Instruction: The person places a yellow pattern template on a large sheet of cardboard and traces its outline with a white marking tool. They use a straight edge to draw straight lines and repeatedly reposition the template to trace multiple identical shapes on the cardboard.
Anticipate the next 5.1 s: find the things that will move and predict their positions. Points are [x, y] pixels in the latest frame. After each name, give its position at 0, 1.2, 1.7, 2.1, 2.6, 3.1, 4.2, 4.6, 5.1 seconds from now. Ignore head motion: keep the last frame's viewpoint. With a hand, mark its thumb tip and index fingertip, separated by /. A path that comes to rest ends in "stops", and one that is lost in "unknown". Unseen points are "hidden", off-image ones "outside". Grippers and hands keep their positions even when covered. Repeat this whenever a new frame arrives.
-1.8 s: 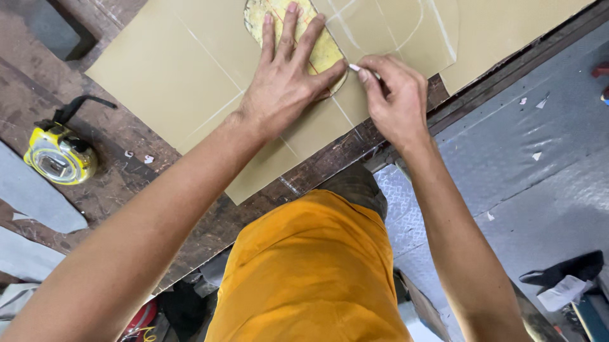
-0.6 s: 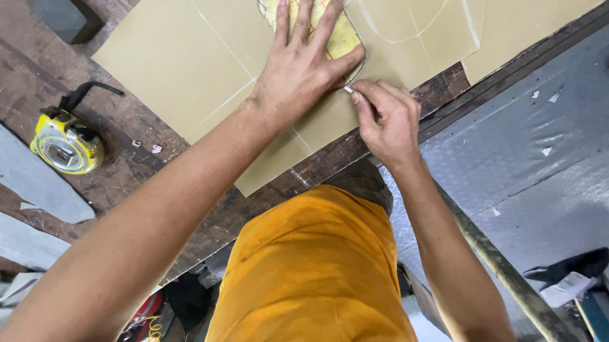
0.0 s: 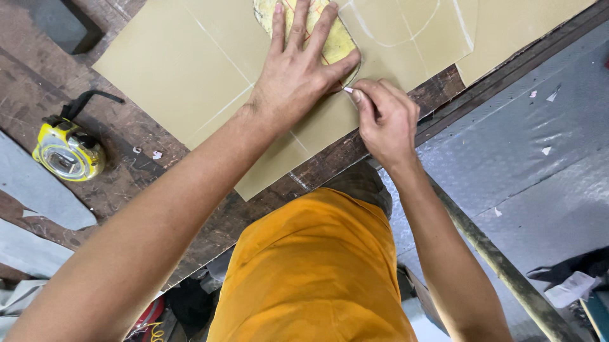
yellow oval pattern template: [307, 33] [319, 31] [313, 28] [314, 28] [310, 28] [313, 28] [321, 20] [335, 23] outside
white chalk marking stick: [350, 91] [359, 3] [346, 1] outside outside outside outside outside outside
left hand: [337, 80]/[351, 54] [348, 91]/[333, 4] [342, 91]/outside [341, 90]/outside [341, 88]/outside [338, 81]/outside [341, 83]/outside [353, 67]/outside outside
right hand: [358, 92]/[358, 84] [370, 2]/outside [354, 10]/[354, 0] outside outside outside outside outside outside

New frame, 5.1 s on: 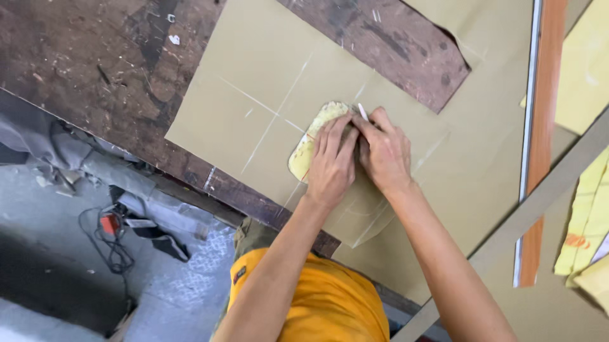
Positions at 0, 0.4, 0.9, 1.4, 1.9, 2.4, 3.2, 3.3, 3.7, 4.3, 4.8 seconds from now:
yellow oval pattern template: [321, 143] [334, 143] [340, 145] [340, 145] [340, 143] [340, 141] [341, 143] [342, 143] [344, 143] stops
white chalk marking stick: [364, 113] [379, 114] [379, 116] [373, 110] [368, 104] [376, 102] [358, 99] [355, 99] [369, 88] [358, 101] [343, 109]
left hand: [352, 149]/[354, 127] [361, 146]/[362, 119] [366, 150]/[367, 122] [369, 152]/[372, 124] [371, 151]/[376, 126] [368, 149]/[375, 120] [371, 149]/[377, 131] [372, 150]/[378, 132] [373, 148]/[378, 123] [373, 152]/[377, 132] [372, 152]/[375, 135]
right hand: [360, 134]/[352, 119] [374, 129]/[368, 110] [386, 119]/[383, 109] [382, 113]/[379, 105] [377, 104]/[373, 97] [384, 103]/[382, 98] [366, 97]/[361, 90] [363, 97]/[359, 91] [374, 86]/[370, 82] [364, 100]/[361, 93] [350, 104]/[348, 99]

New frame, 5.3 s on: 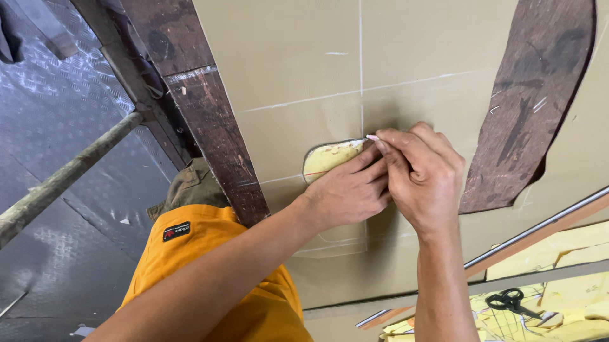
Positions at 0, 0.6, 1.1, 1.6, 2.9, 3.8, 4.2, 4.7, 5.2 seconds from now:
yellow oval pattern template: [358, 167] [369, 165] [366, 158] [368, 161] [364, 161] [365, 157] [366, 158] [367, 156] [366, 148]
white chalk marking stick: [374, 139] [494, 153] [431, 139] [379, 137] [387, 132] [419, 123] [434, 126] [441, 145] [511, 204]
left hand: [378, 197]/[386, 178] [393, 190]/[415, 164] [392, 185]/[414, 160] [394, 187]/[414, 169] [391, 189]/[410, 168] [394, 185]/[419, 157] [394, 186]/[418, 157] [394, 183]/[418, 156] [393, 179]/[421, 145]
right hand: [381, 142]/[383, 133] [522, 148]/[503, 156] [438, 143]/[438, 132] [393, 137]/[389, 126] [398, 135]/[398, 123] [432, 123]/[433, 115] [445, 127]/[447, 122] [451, 149]/[454, 141] [534, 187]/[528, 196]

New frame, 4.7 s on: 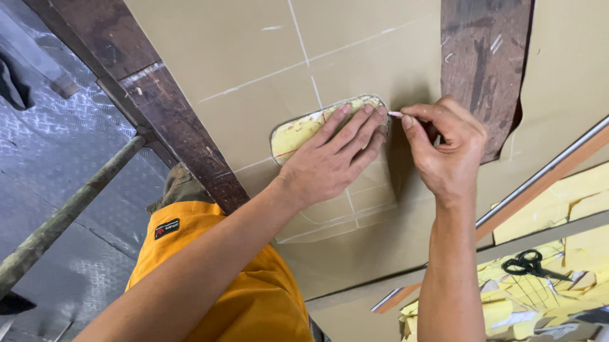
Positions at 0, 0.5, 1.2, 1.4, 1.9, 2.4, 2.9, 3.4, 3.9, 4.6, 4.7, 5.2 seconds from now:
yellow oval pattern template: [329, 137] [325, 129] [322, 127] [320, 99] [308, 84] [301, 92] [293, 49] [286, 45] [289, 46] [289, 39] stops
white chalk marking stick: [396, 115] [467, 163] hidden hidden hidden [340, 153] [252, 84] [252, 19] [265, 11] [234, 39] [236, 40] [243, 27]
left hand: [359, 160]/[377, 129] [357, 155]/[377, 118] [339, 154]/[357, 119] [275, 117]/[316, 97] [262, 93]/[306, 100] [273, 80]/[288, 97] [271, 24]/[291, 69] [269, 36]/[282, 76] [275, 45]/[303, 78] [303, 68]/[316, 52] [293, 63]/[312, 61] [249, 15]/[298, 56]
right hand: [407, 118]/[408, 109] [486, 142]/[480, 152] [367, 135]/[381, 108] [359, 113]/[373, 84] [349, 93]/[363, 66] [362, 136]/[363, 127] [242, 85]/[260, 76] [246, 32]/[260, 24] [253, 29]/[272, 11] [230, 55]/[241, 41] [233, 57]/[242, 47] [238, 43]/[249, 33]

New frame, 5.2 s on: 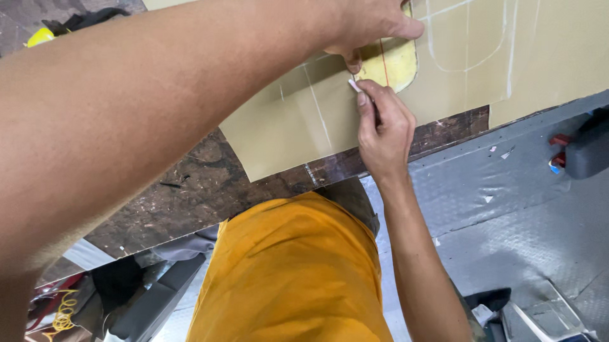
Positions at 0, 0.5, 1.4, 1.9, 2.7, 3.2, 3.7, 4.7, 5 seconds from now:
yellow oval pattern template: [381, 43] [380, 48] [387, 50] [385, 51] [387, 56] [396, 49] [375, 36] [313, 78] [311, 82]
white chalk marking stick: [355, 86] [363, 101] [407, 101] [417, 94] [387, 106] [444, 115] [447, 73] [361, 123] [362, 121]
left hand: [348, 69]/[398, 34] [346, 71]/[401, 39] [364, 63]/[391, 93] [360, 70]/[400, 92] [364, 74]/[401, 90] [370, 71]/[409, 89] [232, 62]/[250, 35] [270, 90]/[267, 49] [277, 89]/[272, 44]
right hand: [363, 96]/[361, 83] [371, 109]/[369, 97] [413, 108]/[412, 99] [419, 103]/[424, 92] [389, 115]/[393, 104] [443, 128]/[451, 114] [372, 95]/[425, 73] [349, 113]/[354, 112] [344, 117]/[350, 112]

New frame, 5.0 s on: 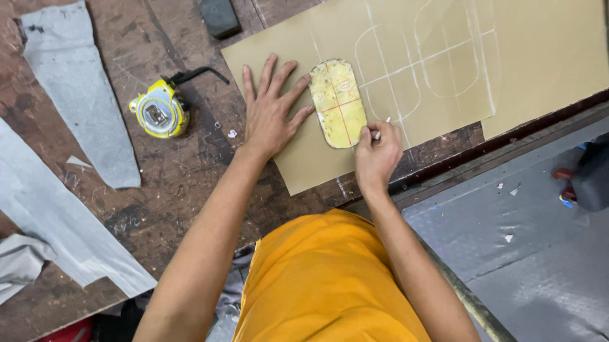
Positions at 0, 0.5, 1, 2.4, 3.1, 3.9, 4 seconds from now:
yellow oval pattern template: [339, 104] [341, 92] [341, 92] [336, 92] stops
white chalk marking stick: [381, 131] [389, 119] [386, 118] [380, 117] [380, 116] [400, 81] [377, 80]
left hand: [313, 109]/[310, 76] [322, 106]/[316, 68] [332, 124]/[317, 66] stops
right hand: [366, 129]/[370, 125] [347, 149]/[379, 109] [345, 140]/[373, 113] [339, 139]/[367, 111] [340, 138]/[368, 109] [371, 112]/[384, 84] [359, 124]/[362, 84]

